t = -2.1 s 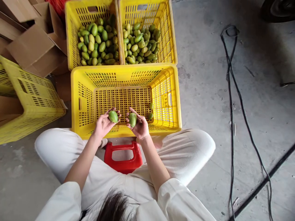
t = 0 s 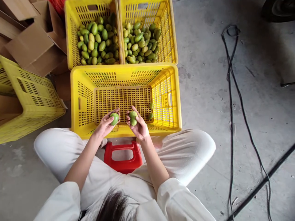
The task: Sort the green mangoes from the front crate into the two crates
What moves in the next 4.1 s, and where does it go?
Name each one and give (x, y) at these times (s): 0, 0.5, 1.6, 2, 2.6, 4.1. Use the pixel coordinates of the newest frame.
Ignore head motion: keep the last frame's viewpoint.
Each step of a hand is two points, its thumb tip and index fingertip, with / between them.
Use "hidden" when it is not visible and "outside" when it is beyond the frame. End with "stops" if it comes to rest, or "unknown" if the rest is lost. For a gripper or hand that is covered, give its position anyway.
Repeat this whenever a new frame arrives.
small green mango: (133, 118) (135, 119) (134, 124) (133, 117) (132, 118) (138, 117)
left hand: (115, 117)/(118, 110) (113, 113)/(117, 112) (120, 120)/(118, 120) (109, 110)/(111, 109) (109, 110)/(111, 111) (112, 114)/(113, 109)
right hand: (135, 117)/(133, 107) (140, 111)/(133, 110) (132, 117)/(132, 117) (137, 114)/(134, 108) (136, 113)/(132, 109) (141, 114)/(138, 106)

